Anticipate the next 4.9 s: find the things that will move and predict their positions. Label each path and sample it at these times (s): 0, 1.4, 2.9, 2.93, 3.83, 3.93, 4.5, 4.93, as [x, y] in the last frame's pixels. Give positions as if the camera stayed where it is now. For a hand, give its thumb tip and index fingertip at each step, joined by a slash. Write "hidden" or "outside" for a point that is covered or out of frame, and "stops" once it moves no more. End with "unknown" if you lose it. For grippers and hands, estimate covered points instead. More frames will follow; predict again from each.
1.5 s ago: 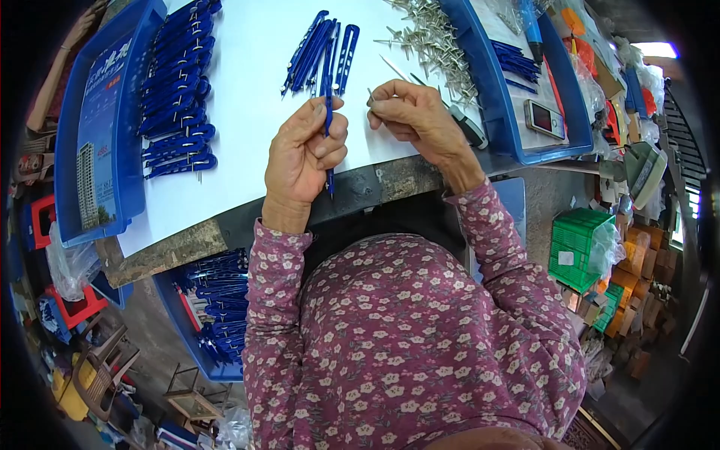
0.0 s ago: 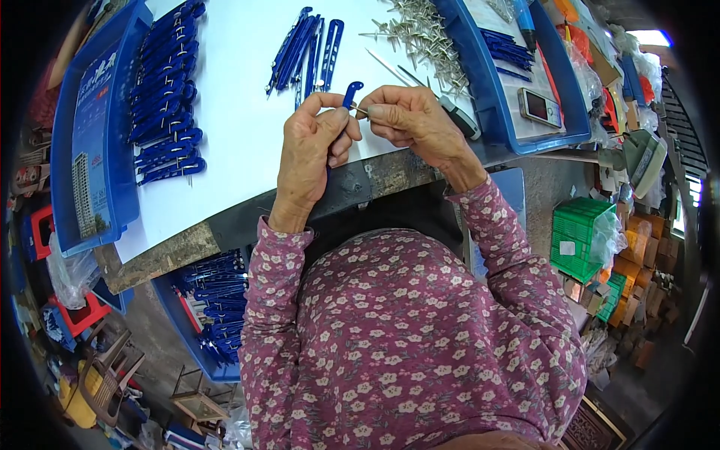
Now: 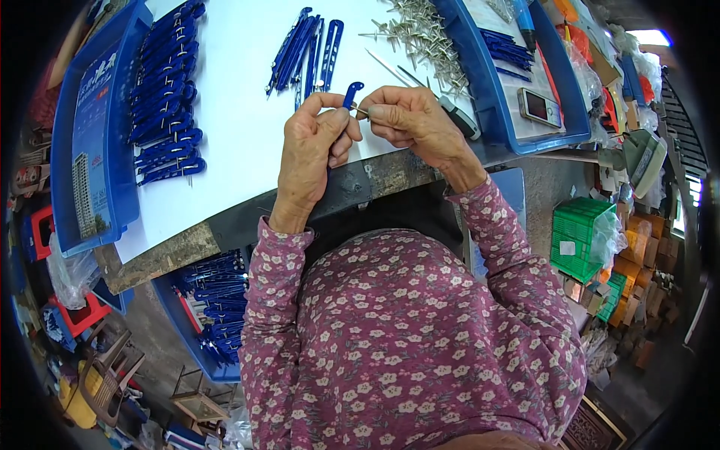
blue plastic compass leg: [347, 103] [351, 109] stops
threaded metal rod with thumbwheel: [362, 110] [367, 115] [373, 125] [373, 125] [378, 124] [373, 124] stops
left hand: [344, 109]/[349, 106] [361, 115]/[364, 111] [367, 116]/[371, 126] [368, 116]/[371, 126] [368, 113]/[372, 125] [365, 112]/[370, 125] stops
right hand: [373, 107]/[362, 117] [369, 125]/[369, 114] [374, 133]/[379, 120] [374, 134]/[378, 121] [380, 128]/[383, 121] [387, 116]/[380, 135] [381, 128]/[375, 142] [381, 121]/[377, 138]

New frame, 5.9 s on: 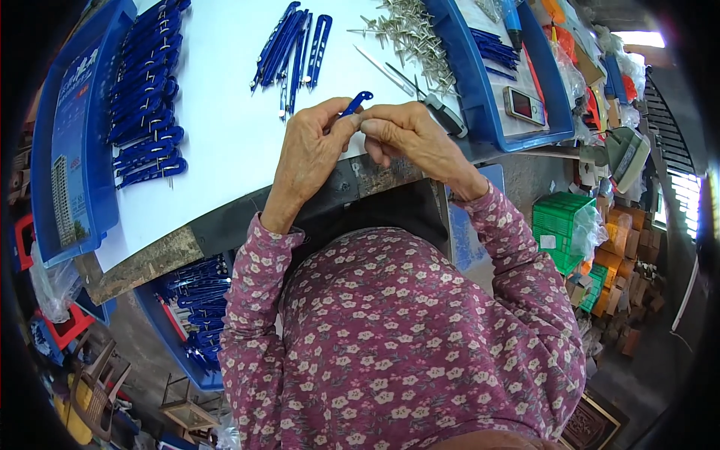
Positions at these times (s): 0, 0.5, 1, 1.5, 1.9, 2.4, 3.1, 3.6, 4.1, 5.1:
blue plastic compass leg: [350, 110] [355, 111] [355, 111] [349, 107] [345, 108] [338, 105] [329, 104] [343, 117] [346, 118] [360, 107]
threaded metal rod with thumbwheel: [360, 120] [363, 123] [361, 122] [357, 119] [349, 121] [355, 115] [359, 120] [389, 86] [373, 108] [379, 117]
left hand: [356, 115]/[360, 119] [351, 119]/[360, 124] [352, 120]/[363, 110] [348, 116]/[357, 109] [341, 117]/[351, 127] [337, 114]/[353, 107] [340, 108]/[346, 91] [340, 103]/[353, 87] [339, 104]/[357, 100] [358, 112]/[364, 110]
right hand: [363, 126]/[358, 138] [358, 136]/[356, 133] [356, 133]/[354, 134] [351, 130]/[348, 130] [358, 123]/[352, 127] [342, 132]/[353, 118] [351, 131]/[354, 115] [385, 96]/[370, 89] [377, 114]/[363, 108] [381, 123]/[368, 119]

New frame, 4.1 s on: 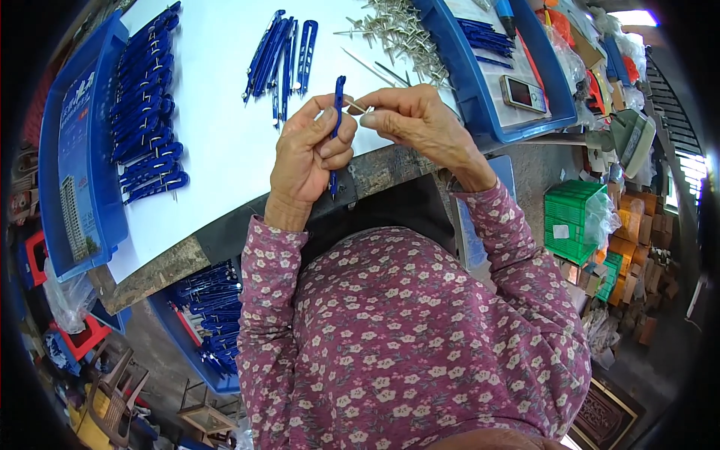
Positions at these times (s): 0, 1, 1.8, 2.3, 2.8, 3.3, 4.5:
blue plastic compass leg: [336, 121] [350, 109] [347, 117] [341, 104] [348, 104] [345, 104] [353, 116]
threaded metal rod with thumbwheel: [362, 109] [368, 118] [365, 126] [355, 111] [367, 116] [366, 118] [370, 132]
left hand: [329, 108]/[347, 102] [347, 114]/[354, 112] [350, 125]/[350, 126] [344, 113]/[348, 112] [354, 110]/[356, 113] [352, 110]/[355, 117] [353, 125]/[356, 115]
right hand: [365, 116]/[353, 110] [371, 123]/[359, 121] [365, 132]/[358, 135] [366, 125]/[361, 111] [362, 126]/[370, 110] [379, 109]/[363, 135] [377, 118]/[363, 147]

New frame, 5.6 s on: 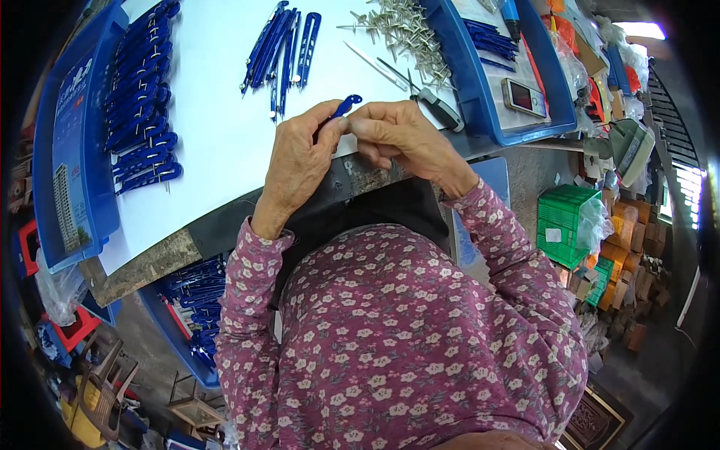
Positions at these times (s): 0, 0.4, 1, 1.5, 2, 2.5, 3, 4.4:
blue plastic compass leg: [340, 111] [341, 105] [349, 97] [356, 88] [381, 63] [353, 87] [348, 102] [325, 125]
threaded metal rod with thumbwheel: [348, 121] [357, 115] [364, 122] [374, 112] [399, 73] [374, 89] [361, 99] [348, 128]
left hand: [341, 120]/[347, 112] [340, 118]/[348, 98] [337, 62]/[356, 40] [349, 49]/[352, 8] [353, 61]/[356, 9] [364, 101]/[366, 92] [353, 116]/[353, 101] [334, 121]/[351, 112]
right hand: [357, 122]/[349, 135] [371, 107]/[360, 131] [374, 132]/[378, 126] [380, 118]/[380, 100] [391, 98]/[401, 87] [371, 99]/[373, 80] [357, 111]/[347, 94] [477, 64]/[476, 54]

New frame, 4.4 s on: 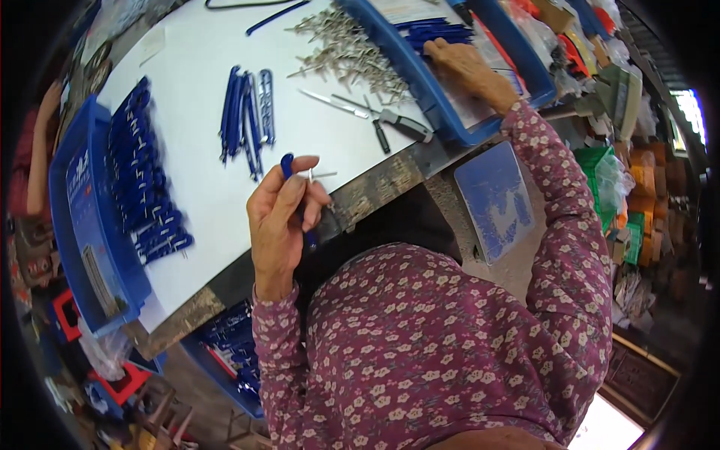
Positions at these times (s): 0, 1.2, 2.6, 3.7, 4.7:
blue plastic compass leg: [291, 180] [283, 193] [276, 198] [270, 206] [271, 187]
threaded metal rod with thumbwheel: [312, 177] [299, 174] [292, 177] [286, 185] [283, 170]
blue plastic compass leg: hidden [333, 177] [323, 184] [318, 169] [322, 165]
left hand: [296, 176]/[312, 160] [296, 177]/[310, 166] [287, 182]/[303, 167] [297, 183]/[299, 180] [300, 160]/[302, 156]
right hand: [435, 63]/[431, 53] [323, 150]/[299, 162] [319, 163]/[301, 164] [319, 172]/[314, 163] [308, 147]/[298, 142]

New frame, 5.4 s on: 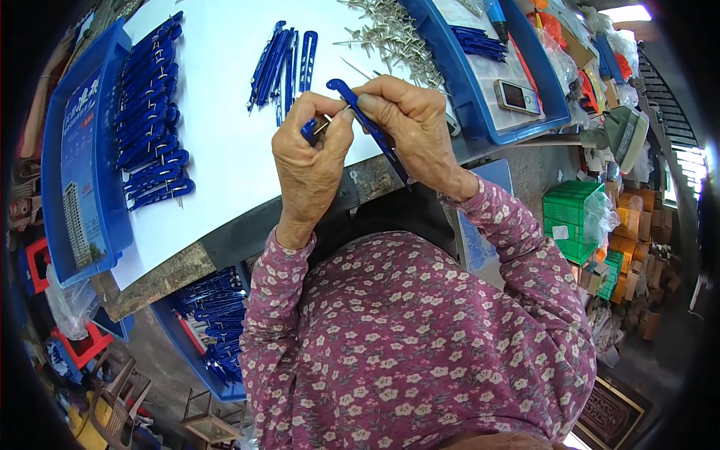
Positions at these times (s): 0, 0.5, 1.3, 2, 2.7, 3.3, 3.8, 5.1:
blue plastic compass leg: [311, 134] [302, 129] [316, 126] [340, 102] [323, 103] [332, 114] [335, 122] [325, 124]
threaded metal rod with thumbwheel: [327, 121] [322, 115] [337, 118] [355, 98] [341, 96] [356, 105] [354, 108] [346, 110]
blue plastic compass leg: [370, 127] [365, 124] [394, 135] [353, 66] [364, 87] [388, 93] [374, 118] [373, 122]
left hand: [348, 113]/[344, 117] [340, 107]/[343, 111] [358, 112]/[356, 119] [375, 97]/[364, 104] [359, 94]/[357, 95] [379, 102]/[376, 105] [373, 107]/[369, 105] [357, 108]/[361, 111]
right hand: [360, 101]/[349, 101] [358, 102]/[347, 88] [380, 117]/[363, 98] [370, 68]/[364, 78] [401, 82]/[367, 79] [407, 70]/[381, 71] [388, 83]/[354, 82] [372, 101]/[363, 99]

